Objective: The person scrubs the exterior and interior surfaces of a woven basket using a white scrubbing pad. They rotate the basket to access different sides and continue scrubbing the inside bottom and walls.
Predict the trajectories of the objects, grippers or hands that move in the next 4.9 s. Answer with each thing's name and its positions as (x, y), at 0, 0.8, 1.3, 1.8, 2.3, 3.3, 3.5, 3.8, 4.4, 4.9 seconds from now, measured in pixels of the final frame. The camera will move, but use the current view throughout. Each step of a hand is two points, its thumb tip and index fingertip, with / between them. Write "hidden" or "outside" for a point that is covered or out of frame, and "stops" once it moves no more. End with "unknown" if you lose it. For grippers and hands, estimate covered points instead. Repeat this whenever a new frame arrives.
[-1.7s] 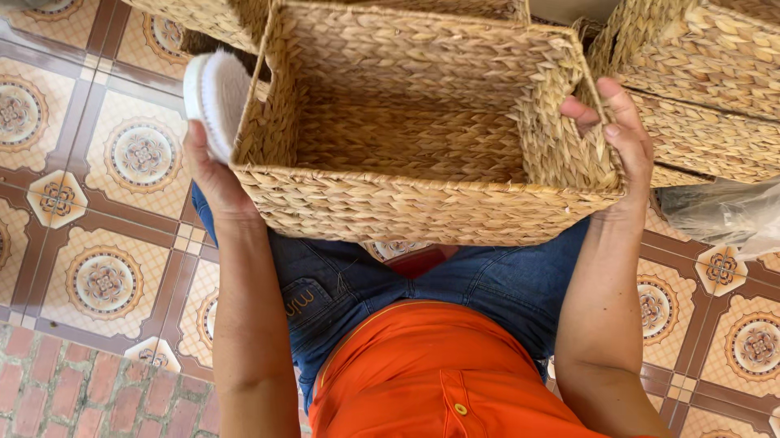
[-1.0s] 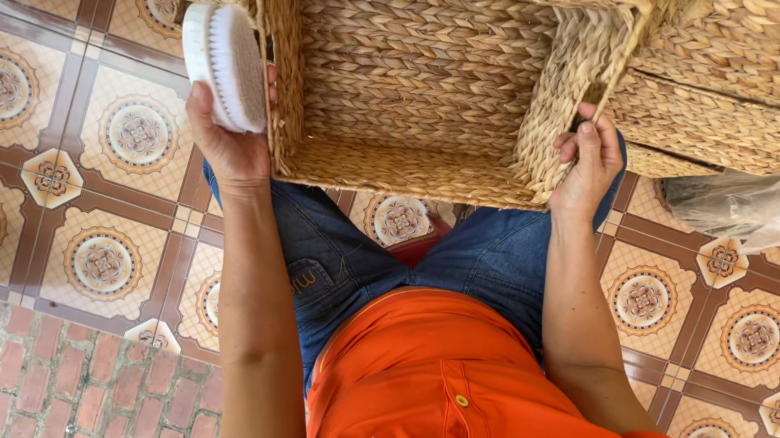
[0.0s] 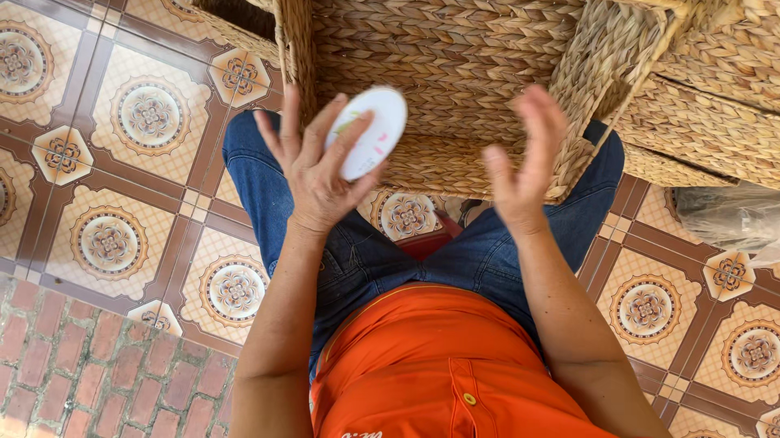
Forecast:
rectangular woven basket: (451, 85) (445, 79) (447, 72) (459, 81) (464, 84) (461, 92) (460, 91) (459, 81) (473, 71) (462, 58)
white oval scrub brush: (366, 131) (486, 118) (479, 130) (463, 122) (394, 122) (535, 137) (428, 143) (405, 148) (365, 123) (468, 109)
left hand: (389, 161)/(366, 116) (311, 64)/(273, 30) (296, 100)/(263, 53) (300, 102)/(276, 67) (303, 106)/(277, 69) (307, 103)/(277, 68) (305, 99)/(274, 65) (304, 100)/(276, 63) (310, 105)/(291, 66) (296, 101)/(278, 66)
right hand: (499, 148)/(527, 101) (491, 134)/(507, 120) (469, 144)/(491, 119) (454, 142)/(471, 97) (393, 146)/(409, 104) (511, 165)/(538, 131) (411, 176)/(430, 120) (399, 181)/(408, 130) (367, 151)/(372, 112) (452, 131)/(475, 87)

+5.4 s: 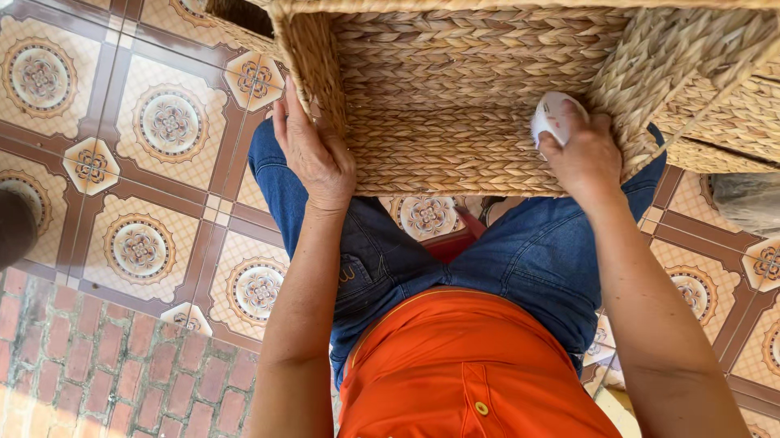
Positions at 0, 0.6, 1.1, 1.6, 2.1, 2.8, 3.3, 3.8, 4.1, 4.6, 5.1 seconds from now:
white oval scrub brush: (557, 122) (488, 114) (368, 152) (482, 145) (554, 106) (528, 108) (409, 120) (419, 144) (481, 145) (399, 140) (520, 105)
right hand: (532, 143)/(553, 105) (474, 139)/(489, 91) (373, 186)/(380, 135) (469, 173)/(492, 121) (522, 131)/(546, 91) (509, 128)/(533, 93) (405, 150)/(407, 109) (414, 180)/(424, 129) (465, 182)/(484, 130) (401, 173)/(404, 127) (504, 127)/(526, 88)

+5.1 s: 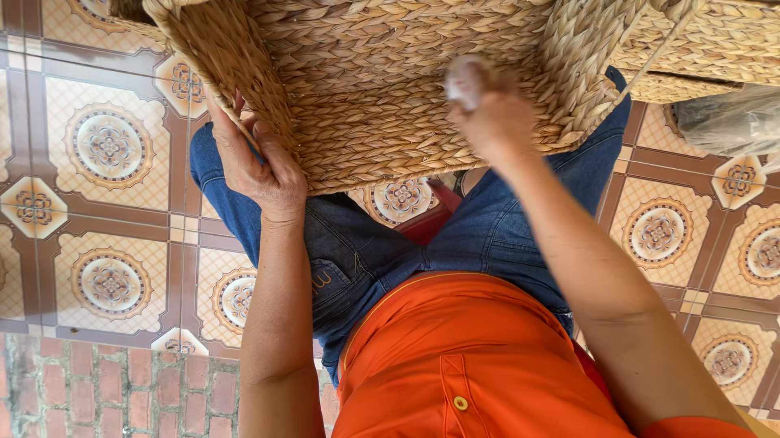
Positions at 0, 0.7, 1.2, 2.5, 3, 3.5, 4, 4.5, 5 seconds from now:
rectangular woven basket: (420, 67) (417, 71) (419, 58) (364, 57) (391, 59) (400, 54) (401, 49) (404, 49) (402, 57)
white oval scrub brush: (467, 83) (504, 92) (490, 110) (441, 126) (342, 134) (387, 114) (424, 83) (444, 76) (418, 116)
left hand: (250, 129)/(208, 95) (250, 133)/(211, 99) (265, 130)/(227, 90) (226, 28)/outside (267, 88)/(199, 59) (298, 98)/(216, 47) (323, 126)/(266, 96) stops
right hand: (454, 108)/(470, 64) (483, 125)/(505, 79) (473, 146)/(490, 94) (433, 156)/(446, 111) (341, 168)/(338, 119) (380, 146)/(391, 96) (411, 110)/(428, 65) (429, 104)/(447, 57) (405, 152)/(416, 96)

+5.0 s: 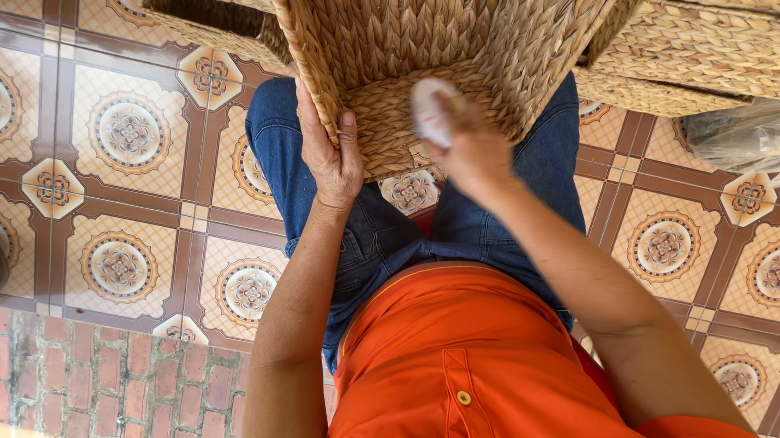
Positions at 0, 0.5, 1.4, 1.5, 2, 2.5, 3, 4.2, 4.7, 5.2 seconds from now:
rectangular woven basket: (427, 51) (430, 48) (438, 45) (439, 45) (436, 46) (434, 38) (433, 36) (455, 13) (434, 30) (422, 41)
white oval scrub brush: (436, 111) (393, 140) (462, 78) (420, 95) (468, 93) (468, 86) (412, 87) (529, 96) (482, 111) (386, 102)
left hand: (347, 115)/(298, 84) (345, 110)/(300, 77) (350, 116)/(304, 83) (349, 116)/(304, 85) (349, 114)/(304, 81) (349, 112)/(301, 78) (351, 115)/(304, 84) (277, 17)/outside unknown
right hand: (422, 146)/(436, 91) (385, 177)/(388, 123) (445, 103)/(470, 61) (408, 125)/(424, 76) (453, 127)/(475, 77) (457, 116)/(473, 69) (407, 123)/(415, 75) (530, 145)/(554, 78) (479, 137)/(498, 90) (383, 131)/(385, 91)

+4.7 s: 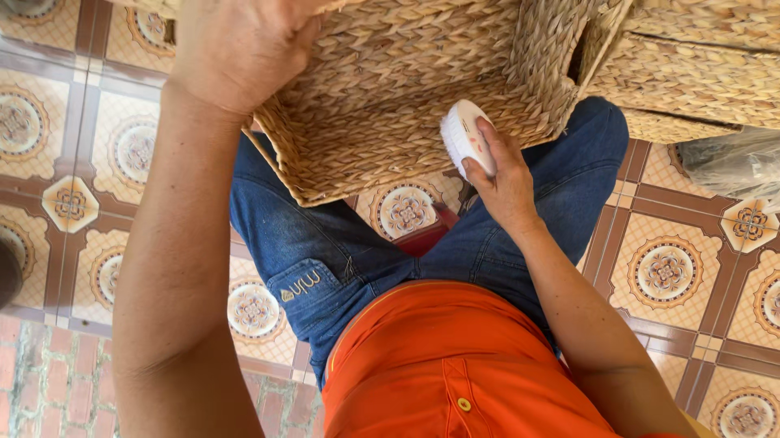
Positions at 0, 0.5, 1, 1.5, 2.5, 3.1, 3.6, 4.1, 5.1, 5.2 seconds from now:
rectangular woven basket: (418, 67) (410, 75) (416, 71) (405, 78) (415, 81) (406, 81) (410, 77) (412, 81) (414, 71) (411, 70)
white oval scrub brush: (469, 139) (379, 129) (497, 76) (387, 113) (527, 99) (467, 115) (331, 143) (458, 96) (339, 163) (370, 148)
right hand: (468, 163)/(485, 119) (375, 155)/(378, 119) (475, 102)/(496, 63) (382, 142)/(390, 101) (504, 123)/(532, 85) (455, 144)/(471, 97) (347, 168)/(341, 128) (444, 118)/(467, 79) (352, 191)/(347, 144) (377, 175)/(373, 131)

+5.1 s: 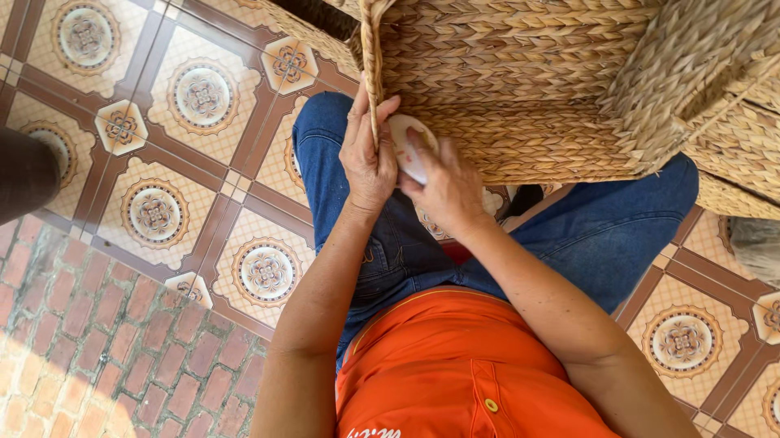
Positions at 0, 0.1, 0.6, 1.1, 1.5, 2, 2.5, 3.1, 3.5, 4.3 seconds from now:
rectangular woven basket: (524, 73) (522, 71) (523, 83) (523, 83) (515, 80) (511, 84) (521, 76) (511, 76) (517, 73) (529, 53)
white oval scrub brush: (411, 147) (446, 140) (487, 124) (605, 104) (421, 143) (524, 135) (597, 100) (473, 114) (589, 117) outside
left hand: (379, 120)/(392, 99) (379, 122)/(391, 99) (385, 122)/(400, 102) (385, 121)/(401, 106) (388, 117)/(400, 105) (382, 120)/(396, 108) (378, 123)/(395, 104) (381, 116)/(390, 94) (387, 114)/(379, 84) (376, 109)/(357, 45)
right hand: (415, 178)/(424, 130) (444, 168)/(454, 124) (476, 150)/(497, 105) (576, 121)/(611, 91) (422, 177)/(436, 132) (508, 158)/(538, 113) (561, 118)/(594, 86) (463, 138)/(478, 98) (581, 130)/(614, 91) (506, 35)/outside

